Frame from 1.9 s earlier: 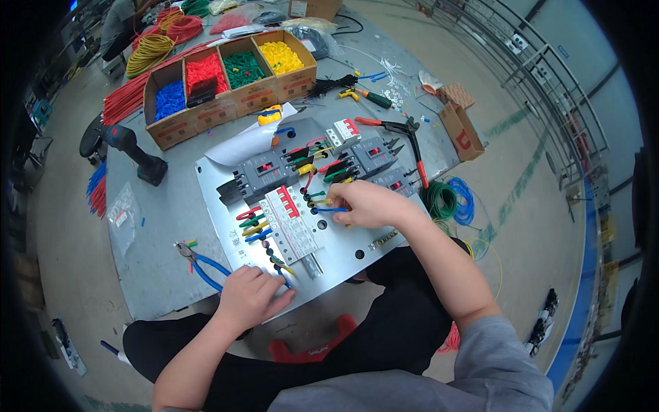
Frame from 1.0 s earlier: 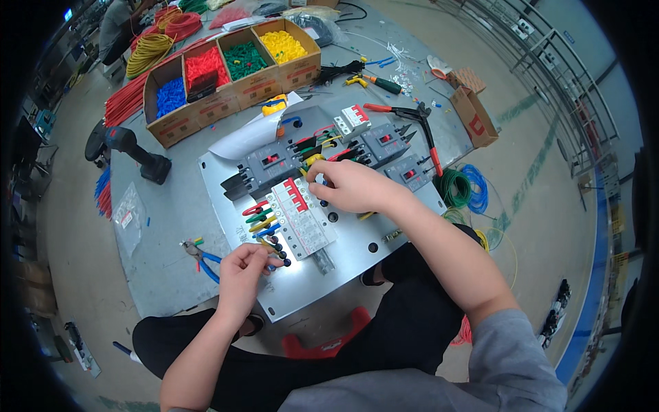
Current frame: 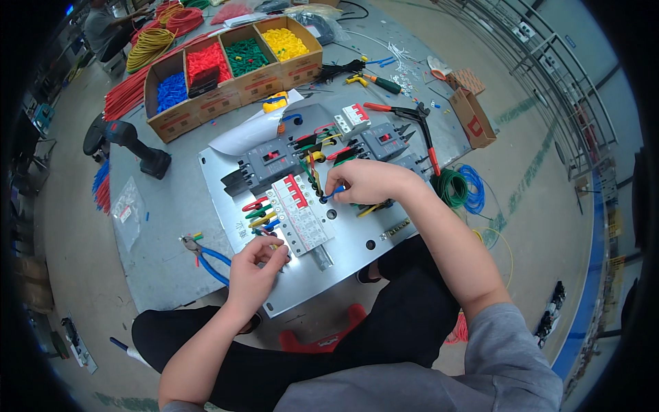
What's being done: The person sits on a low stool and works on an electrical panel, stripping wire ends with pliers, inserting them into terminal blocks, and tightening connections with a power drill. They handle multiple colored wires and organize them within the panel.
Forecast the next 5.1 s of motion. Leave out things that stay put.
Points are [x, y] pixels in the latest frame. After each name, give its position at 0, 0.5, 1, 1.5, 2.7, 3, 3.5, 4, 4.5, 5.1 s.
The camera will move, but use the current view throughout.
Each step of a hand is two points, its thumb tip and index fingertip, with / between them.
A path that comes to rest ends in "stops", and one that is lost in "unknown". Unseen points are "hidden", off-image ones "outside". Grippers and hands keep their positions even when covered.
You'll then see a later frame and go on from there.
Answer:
short blue wire: [336, 192] [333, 191] [332, 190] [329, 188] [330, 189] [325, 188] [330, 187] [330, 187] [279, 260] [291, 252]
left hand: [283, 250]/[282, 246] [278, 244]/[283, 249] [273, 237]/[279, 245] [260, 240]/[272, 236] [280, 274]/[268, 236] [269, 260]/[260, 233] [288, 271]/[282, 261] [282, 268]/[281, 261] [287, 265]/[282, 258] [296, 254]/[289, 255]
right hand: [337, 199]/[331, 192] [338, 204]/[337, 193] [331, 204]/[332, 194] [331, 199]/[329, 192] [331, 201]/[330, 194] [333, 197]/[333, 192] [332, 195]/[331, 189] [335, 194]/[330, 189] [342, 183]/[334, 164] [293, 259]/[288, 247]

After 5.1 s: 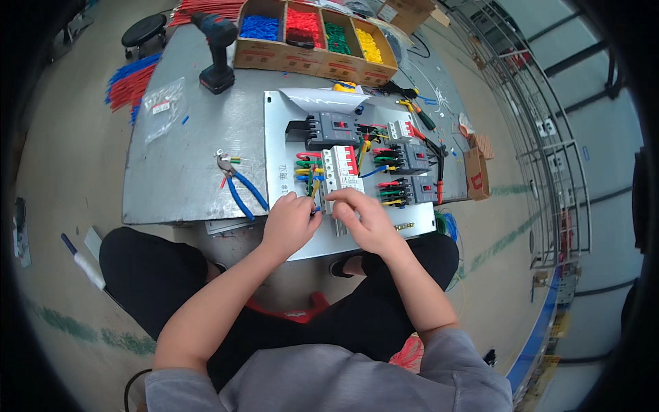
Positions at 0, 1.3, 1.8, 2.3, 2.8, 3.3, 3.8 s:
short blue wire: [314, 211] [321, 206] [318, 207] [309, 202] [313, 200] [300, 212] [310, 212]
left hand: [318, 214]/[310, 213] [312, 207]/[291, 183] [314, 214]/[311, 210] [300, 215]/[302, 208] [301, 213]/[305, 207] [306, 215]/[303, 205] [307, 218]/[302, 213]
right hand: [334, 210]/[330, 201] [334, 200]/[337, 194] [332, 204]/[332, 203] [320, 197]/[320, 199] [328, 197]/[324, 199] [307, 214]/[312, 207] [322, 211]/[321, 210]

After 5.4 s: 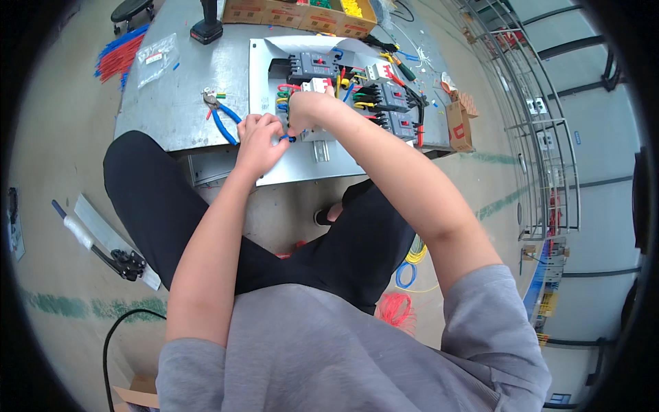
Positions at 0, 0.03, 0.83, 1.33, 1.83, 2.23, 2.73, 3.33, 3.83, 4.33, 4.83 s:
blue-handled cutting pliers: [219, 113] [219, 113] [219, 113] [219, 113] [219, 113] [219, 113] [219, 113] [217, 108] [303, 136] [317, 180] [317, 176]
left hand: [284, 142]/[278, 137] [283, 142]/[278, 137] [285, 144]/[282, 129] [285, 142]/[278, 137] [283, 142]/[277, 137] [285, 142]/[277, 138] [254, 135]/[249, 122] [223, 118]/[200, 102] [274, 146]/[283, 125] [306, 153]/[309, 133] [302, 145]/[300, 143]
right hand: [295, 139]/[302, 123] [294, 138]/[302, 123] [283, 135]/[287, 128] [292, 136]/[302, 126] [294, 140]/[301, 117] [294, 138]/[303, 128] [305, 106]/[315, 114] [289, 120]/[291, 139] [283, 141]/[264, 141] [309, 204]/[299, 185] [304, 195]/[302, 184]

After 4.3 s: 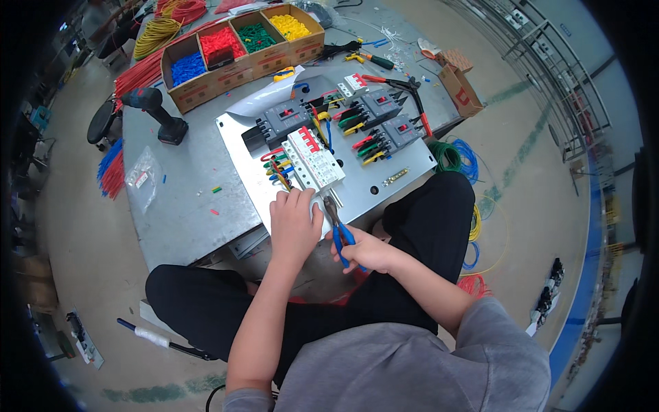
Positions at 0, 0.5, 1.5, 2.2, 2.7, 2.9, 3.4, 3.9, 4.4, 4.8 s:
blue-handled cutting pliers: [339, 229] [338, 222] [318, 196] [313, 198] [312, 197] [312, 196] [320, 193] [325, 190] [296, 181] [300, 182]
left hand: [316, 210]/[310, 190] [310, 203]/[308, 200] [303, 201]/[308, 196] [302, 199]/[306, 195] [302, 198]/[306, 194] [303, 197]/[307, 193] [300, 196]/[305, 193] [276, 181]/[280, 175] [288, 182]/[289, 181] [289, 183]/[288, 179]
right hand: [340, 255]/[325, 237] [333, 246]/[329, 233] [317, 218]/[317, 210] [315, 219]/[313, 212] [316, 215]/[317, 206] [314, 213]/[318, 201] [318, 217]/[312, 205] [321, 217]/[316, 200] [313, 197]/[313, 167] [313, 198]/[316, 175]

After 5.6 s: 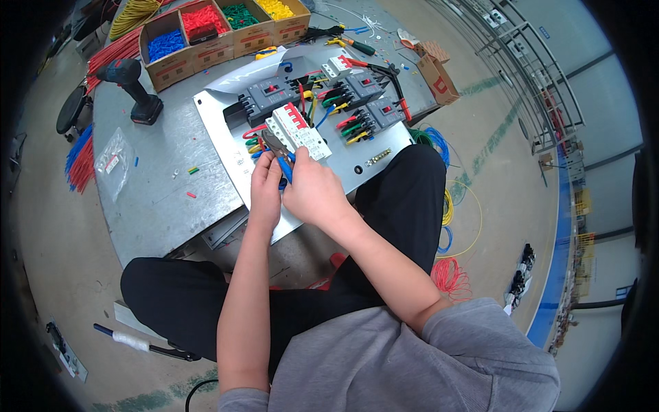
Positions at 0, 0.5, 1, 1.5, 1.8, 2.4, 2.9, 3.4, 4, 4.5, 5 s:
blue-handled cutting pliers: [283, 159] [310, 133] [283, 145] [277, 148] [276, 150] [279, 153] [275, 152] [294, 118] [274, 141] stops
left hand: [276, 156]/[287, 151] [274, 156]/[283, 152] [262, 149]/[271, 144] [267, 150]/[271, 146] [267, 152]/[272, 147] [268, 152]/[273, 147] [267, 152]/[273, 150] [251, 145]/[247, 139] [262, 142]/[261, 137] [269, 149]/[269, 144] [267, 149]/[266, 142]
right hand: [289, 180]/[302, 166] [308, 160]/[318, 131] [296, 170]/[298, 138] [282, 168]/[292, 145] [282, 169]/[292, 150] [284, 173]/[296, 151] [281, 171]/[295, 148] [297, 145]/[308, 119] [278, 168]/[290, 136] [283, 164]/[290, 142] [278, 167]/[290, 144]

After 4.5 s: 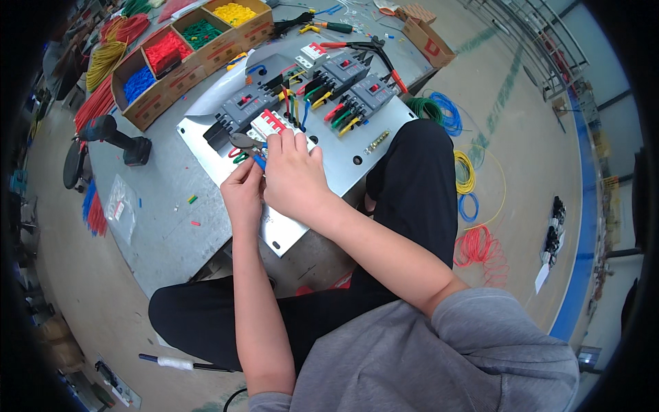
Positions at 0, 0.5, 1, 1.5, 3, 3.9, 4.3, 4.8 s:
blue-handled cutting pliers: [259, 156] [258, 155] [257, 156] [258, 157] [282, 179] [282, 176] [278, 175] [319, 100]
left hand: [259, 161]/[260, 155] [257, 161]/[256, 154] [255, 162]/[253, 154] [258, 160]/[256, 152] [276, 176]/[280, 165] [273, 174]/[277, 171] [272, 174]/[276, 170] [265, 172]/[258, 160]
right hand: [274, 174]/[276, 150] [270, 179]/[277, 151] [265, 181]/[276, 155] [270, 177]/[279, 151] [301, 206]/[293, 163] [295, 202]/[293, 169] [292, 190]/[294, 167] [315, 125]/[324, 99]

